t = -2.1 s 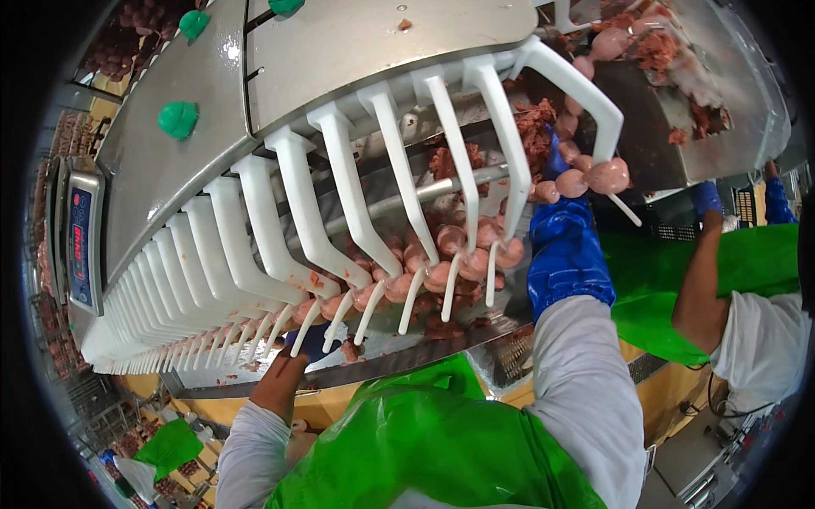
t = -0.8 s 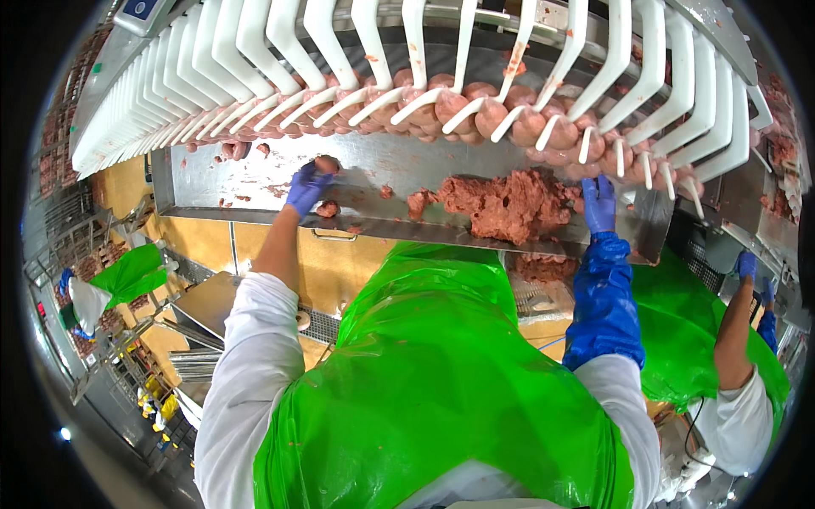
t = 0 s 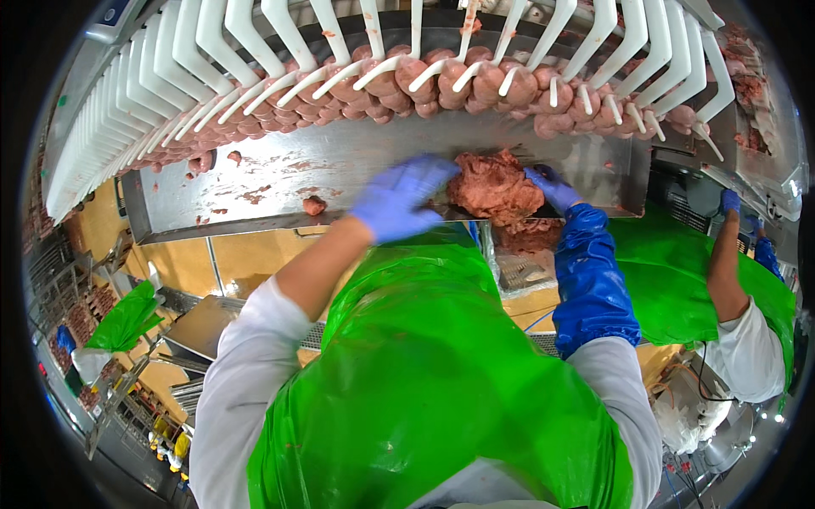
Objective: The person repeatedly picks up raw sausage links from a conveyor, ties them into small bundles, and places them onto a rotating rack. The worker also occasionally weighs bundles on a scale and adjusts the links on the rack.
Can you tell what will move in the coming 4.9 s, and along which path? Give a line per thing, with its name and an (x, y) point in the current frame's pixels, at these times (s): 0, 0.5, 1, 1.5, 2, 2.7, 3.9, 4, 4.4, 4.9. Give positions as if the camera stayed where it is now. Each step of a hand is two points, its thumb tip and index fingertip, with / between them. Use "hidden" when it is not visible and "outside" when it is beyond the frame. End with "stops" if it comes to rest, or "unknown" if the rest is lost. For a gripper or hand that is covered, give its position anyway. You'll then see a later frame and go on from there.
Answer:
lump of raw ground sausage meat: (494, 187) (483, 186) (575, 258) (556, 242) stops
string of raw pink sausage links: (471, 87) (471, 87) (471, 87) (471, 87) (471, 87) (665, 167) (677, 228) (687, 205) (721, 232) (778, 279)
left hand: (424, 217)/(431, 168) (458, 171)/(442, 150) (576, 274)/(594, 218) (405, 197)/(397, 151) (326, 222)/(314, 189) (327, 231)/(323, 201) (644, 228)/(625, 222) (638, 220)/(622, 210) (624, 223)/(613, 206) (665, 217)/(656, 199)
right hand: (527, 173)/(535, 168) (510, 166)/(491, 166) (603, 241)/(580, 216) (636, 206)/(635, 198) (666, 118)/(690, 116) (573, 165)/(576, 160) (576, 270)/(578, 268) (572, 264)/(580, 258) (592, 224)/(591, 223) (600, 246)/(615, 235)

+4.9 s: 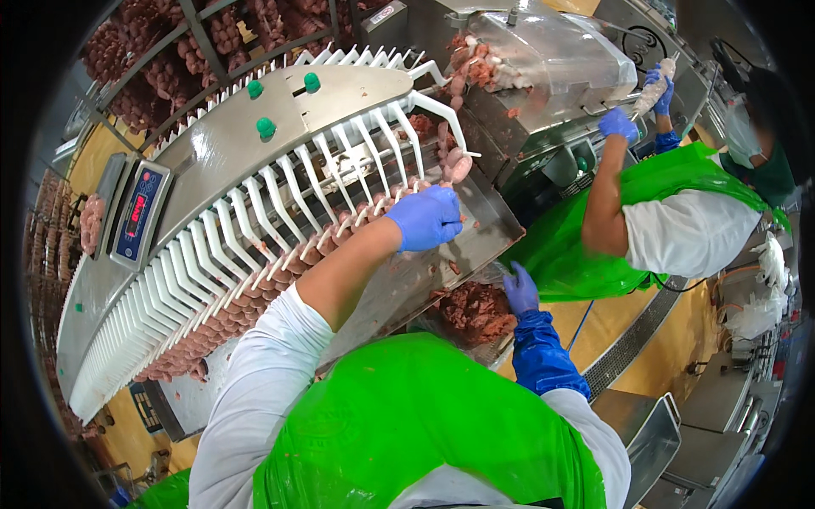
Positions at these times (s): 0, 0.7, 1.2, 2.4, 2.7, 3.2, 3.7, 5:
string of raw pink sausage links: (446, 178) (540, 185) (497, 264) (445, 229) (450, 234) (467, 217) (454, 229) (439, 248)
left hand: (460, 227)/(451, 224) (511, 243)/(512, 214) (417, 269)/(407, 262) (451, 256)/(452, 264) (457, 252)/(461, 254) (454, 242)/(454, 245) (448, 254)/(445, 264) (451, 227)/(452, 229)
right hand: (505, 283)/(513, 267) (608, 177)/(605, 161) (632, 275)/(627, 278) (470, 253)/(461, 233) (458, 257)/(455, 229) (465, 227)/(462, 216) (511, 210)/(488, 202) (447, 220)/(434, 210)

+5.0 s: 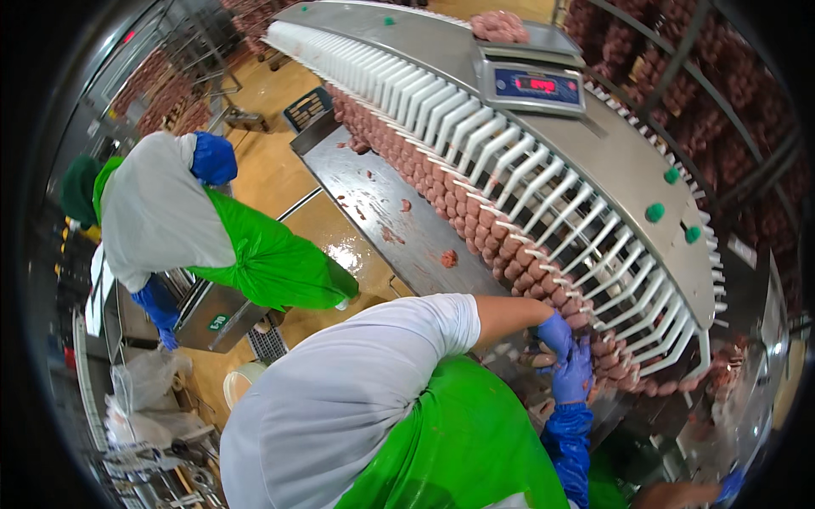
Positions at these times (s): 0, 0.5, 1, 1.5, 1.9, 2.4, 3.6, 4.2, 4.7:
string of raw pink sausage links: (541, 356) (546, 368) (568, 339) (541, 372) (526, 356) (537, 327) (547, 335) (574, 378) (579, 411)
left hand: (559, 362)/(557, 364) (561, 374)/(562, 374) (575, 335)/(576, 346) (552, 363)/(543, 370) (543, 354)/(531, 364) (536, 308)/(532, 319) (521, 306)/(512, 305) (528, 355)/(553, 354) (555, 341)/(547, 344)
right hand: (566, 357)/(573, 341) (607, 354)/(602, 344) (584, 368)/(582, 370) (578, 370)/(580, 367) (580, 388)/(582, 385) (588, 443)/(592, 444) (601, 419)/(593, 424) (638, 433)/(623, 436) (637, 456)/(619, 459)

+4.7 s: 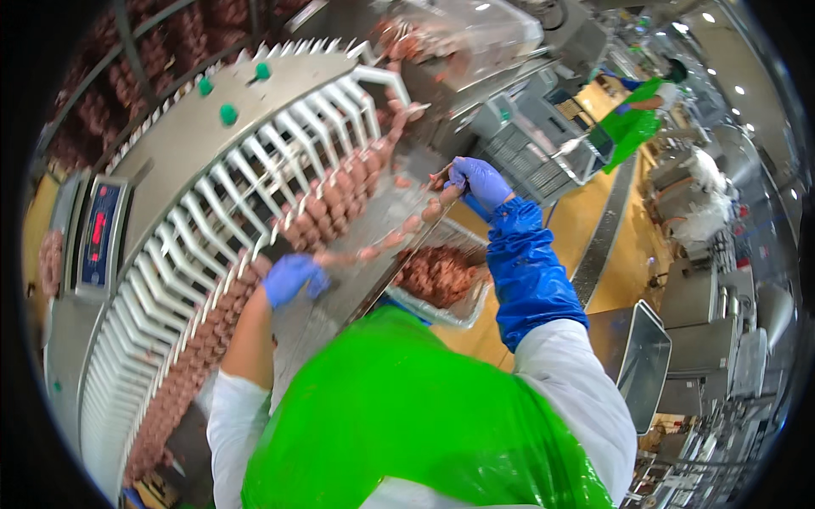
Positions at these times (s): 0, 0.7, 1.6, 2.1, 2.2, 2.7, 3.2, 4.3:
string of raw pink sausage links: (392, 237) (300, 275) (280, 290) (258, 322) (240, 313) (222, 295) stops
string of raw pink sausage links: (337, 197) (337, 197) (337, 197) (337, 197) (337, 197) (337, 197) (283, 246) (320, 287)
left hand: (315, 267)/(320, 274) (325, 260)/(336, 259) (315, 291)/(323, 284) (275, 311)/(272, 309) (273, 304)/(268, 304) (300, 310)/(292, 283) (290, 283)/(278, 266) (328, 288)/(316, 276)
right hand: (456, 158)/(456, 179) (331, 257)/(316, 236) (320, 261)/(306, 251) (304, 297)/(285, 285) (266, 285)/(251, 271) (308, 268)/(296, 251) (284, 264)/(281, 261) (333, 272)/(336, 277)

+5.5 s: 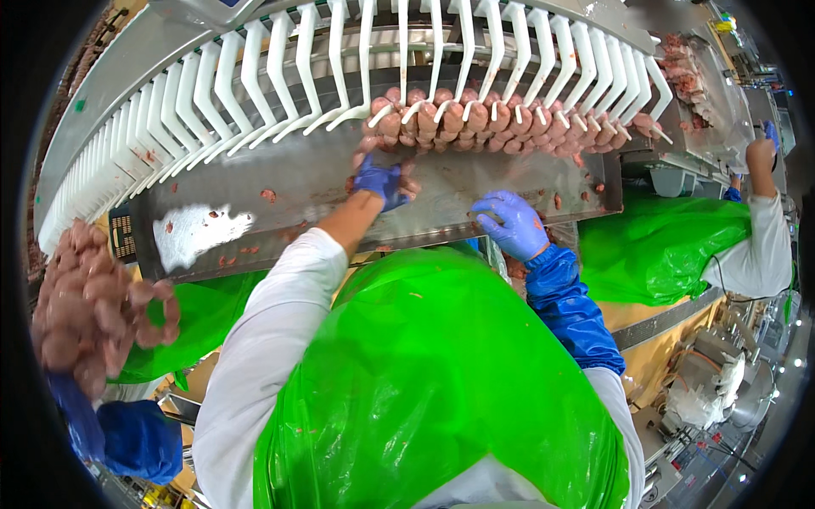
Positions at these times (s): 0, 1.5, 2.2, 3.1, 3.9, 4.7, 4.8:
string of raw pink sausage links: (388, 176) (505, 211) (518, 224) (525, 184) (550, 195) (338, 190) (353, 208)
left hand: (410, 193)/(398, 175) (427, 205)/(441, 208) (452, 213)/(448, 215) (473, 181)/(463, 188) (477, 188)/(474, 188) (307, 170)/(315, 167) (315, 175)/(318, 169)
right hand: (483, 220)/(482, 210) (484, 210)/(461, 193) (515, 221)/(514, 216) (536, 199)/(535, 189) (503, 180)/(484, 153) (326, 116)/(313, 99) (347, 106)/(335, 88)

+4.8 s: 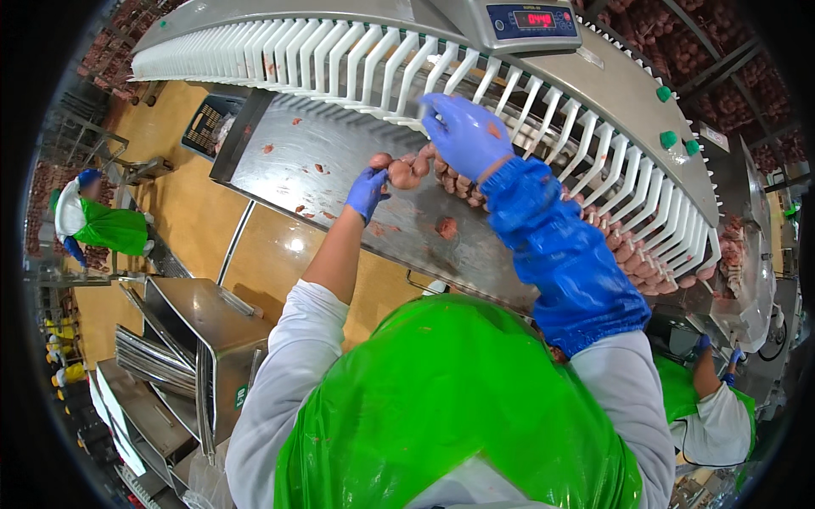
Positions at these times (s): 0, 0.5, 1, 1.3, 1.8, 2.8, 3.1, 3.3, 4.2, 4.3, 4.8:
string of raw pink sausage links: (405, 169) (429, 200) (386, 179) (400, 156) (390, 151) (673, 288) (686, 329) (662, 313) (616, 299) (607, 293) (646, 290)
left hand: (384, 171)/(388, 170) (423, 212)/(419, 199) (366, 128)/(374, 137) (385, 115)/(388, 125) (382, 103)/(376, 108) (607, 256)/(619, 250) (674, 337)/(680, 324) (656, 333)/(646, 331) (626, 313)/(617, 319) (619, 313)/(616, 316) (642, 299)/(630, 305)
right hand: (435, 122)/(434, 109) (571, 279)/(569, 268) (600, 350)/(600, 343) (596, 340)/(598, 332) (595, 345)/(597, 337) (673, 299)/(669, 293) (696, 334)/(693, 329) (667, 326)/(670, 316) (608, 293)/(607, 292) (601, 285)/(599, 286) (618, 315)/(627, 301)

